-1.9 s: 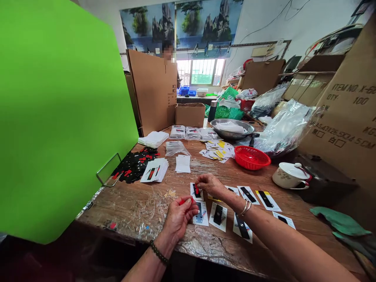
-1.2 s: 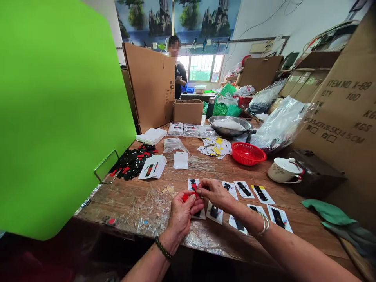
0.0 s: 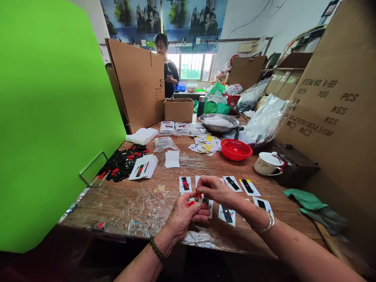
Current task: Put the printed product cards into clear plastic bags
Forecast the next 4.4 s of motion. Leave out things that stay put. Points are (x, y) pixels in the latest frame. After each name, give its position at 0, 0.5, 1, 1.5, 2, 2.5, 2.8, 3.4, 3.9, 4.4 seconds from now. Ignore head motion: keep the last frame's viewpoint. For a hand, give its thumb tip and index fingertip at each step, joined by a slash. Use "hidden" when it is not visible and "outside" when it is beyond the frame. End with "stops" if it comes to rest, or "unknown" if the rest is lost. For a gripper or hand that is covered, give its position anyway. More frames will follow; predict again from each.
bunch of red tabs: (191, 204) (193, 201) (196, 202) (196, 202) (198, 202) (197, 204) (204, 204) (214, 208) (211, 205) hidden
red tab: (199, 193) (216, 182) (216, 181) (217, 181) (217, 182) stops
red tab: hidden hidden hidden hidden (201, 192) (226, 177) (232, 180) (230, 184) stops
red tab: hidden hidden hidden hidden hidden hidden hidden (213, 198) (245, 179) (242, 186)
left hand: (206, 203)/(201, 196) (202, 201)/(198, 193) (205, 203)/(203, 195) (204, 203)/(203, 196) (214, 205)/(208, 192) (209, 202)/(207, 193) (217, 197)/(212, 190) (222, 215)/(221, 188) (218, 199)/(214, 182) (205, 183)/(214, 184)
right hand: (198, 190)/(200, 192) (218, 181)/(218, 183) (214, 181)/(217, 180) (219, 183)/(218, 181) (205, 190)/(203, 191) (226, 178)/(229, 181) (233, 178)/(236, 183) (219, 199)/(218, 204) (248, 181)/(251, 184) (214, 211)/(212, 211)

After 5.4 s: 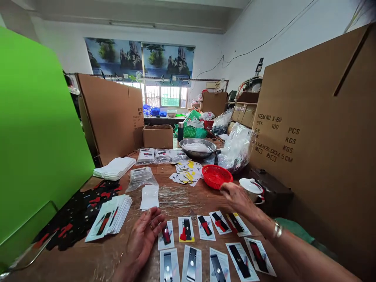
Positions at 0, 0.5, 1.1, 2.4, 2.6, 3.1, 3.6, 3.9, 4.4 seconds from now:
handful of red tabs: hidden hidden (222, 168) outside outside outside outside outside outside
red tab: hidden hidden hidden hidden hidden outside (248, 266) hidden hidden
left hand: (153, 214)/(156, 210) (151, 215)/(153, 212) (150, 211)/(151, 207) (154, 279)/(153, 277) outside/(159, 281) outside outside outside outside
right hand: (222, 191)/(219, 193) (213, 180)/(211, 179) (218, 169)/(218, 169) (154, 272)/(157, 277) outside outside (249, 258)/(250, 264) outside (228, 269)/(235, 281)

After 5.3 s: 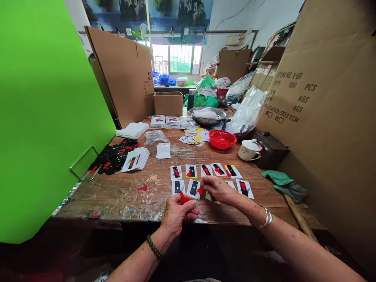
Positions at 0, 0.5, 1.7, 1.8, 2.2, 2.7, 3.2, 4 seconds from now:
handful of red tabs: (185, 199) (178, 198) (132, 198) (129, 198) (147, 183) (160, 176) (171, 166) (215, 139)
red tab: (200, 190) hidden (192, 192) stops
red tab: (143, 188) (143, 188) (139, 194) (137, 194) hidden hidden hidden hidden
left hand: (200, 199)/(193, 201) (193, 198)/(188, 203) (129, 196)/(127, 193) (128, 193)/(127, 191) (147, 181)/(146, 177) (154, 170)/(157, 169) (166, 157)/(169, 154) (159, 156)/(158, 158)
right hand: (202, 188)/(201, 191) (185, 190)/(183, 192) (147, 194)/(145, 193) (143, 195)/(143, 193) (152, 186)/(153, 184) (162, 179)/(160, 172) (170, 164)/(172, 163) (215, 135)/(215, 139)

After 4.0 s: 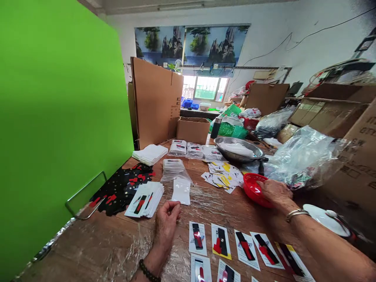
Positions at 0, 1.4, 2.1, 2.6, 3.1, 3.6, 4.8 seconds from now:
clear plastic bag with white backing: (182, 191) (180, 197) (173, 261) outside outside (161, 280) outside
left hand: (183, 204)/(180, 205) (181, 208)/(176, 195) outside outside outside outside (171, 276)/(173, 277)
right hand: (258, 181)/(260, 187) (185, 191)/(186, 193) outside outside outside outside (207, 253)/(201, 242)

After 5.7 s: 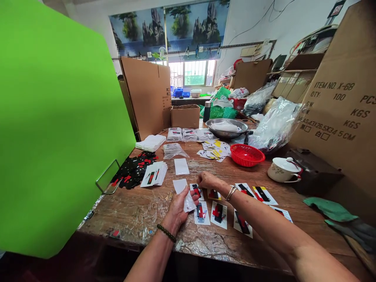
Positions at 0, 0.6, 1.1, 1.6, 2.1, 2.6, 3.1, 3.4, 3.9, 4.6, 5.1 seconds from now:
printed card with black strip: (197, 192) (197, 192) (196, 190) (194, 195) (187, 219) (189, 222) (192, 218) (188, 219) (185, 213) (179, 216) (180, 214)
clear plastic bag with white backing: (184, 195) (184, 195) (185, 195) (168, 194) (163, 204) (163, 206) (166, 206) (168, 205) (170, 207) (167, 210) (167, 210)
red tab: (197, 193) (197, 193) (196, 195) (195, 198) (187, 224) (190, 227) (191, 224) (186, 224) (185, 224) (185, 222) (187, 219)
left hand: (189, 186)/(192, 188) (189, 186)/(192, 188) (190, 187)/(192, 189) (170, 185)/(173, 186) (163, 191)/(166, 192) (164, 191)/(167, 192) (168, 193)/(170, 192) (172, 195)/(174, 194) (176, 198)/(176, 197) (169, 199)/(173, 200) (171, 199)/(174, 199)
right hand: (203, 186)/(200, 188) (201, 184)/(201, 187) (196, 189)/(194, 181) (192, 193)/(194, 192) (186, 217)/(192, 215) (188, 220)/(195, 217) (190, 218)/(196, 214) (188, 218)/(193, 215) (183, 217)/(189, 215) (188, 216)/(192, 214) (190, 216)/(196, 211)

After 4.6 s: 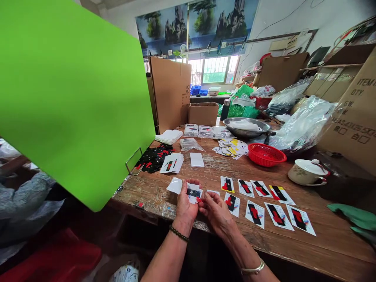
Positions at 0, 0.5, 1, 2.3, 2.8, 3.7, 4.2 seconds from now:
printed card with black strip: (194, 194) (195, 193) (197, 195) (202, 197) (203, 197) (203, 208) (198, 205)
clear plastic bag with white backing: (183, 189) (184, 189) (186, 189) (203, 197) (205, 196) (203, 205) (198, 202)
red tab: (199, 201) (201, 199) (199, 202) (201, 200) (208, 199) (208, 200) (201, 197)

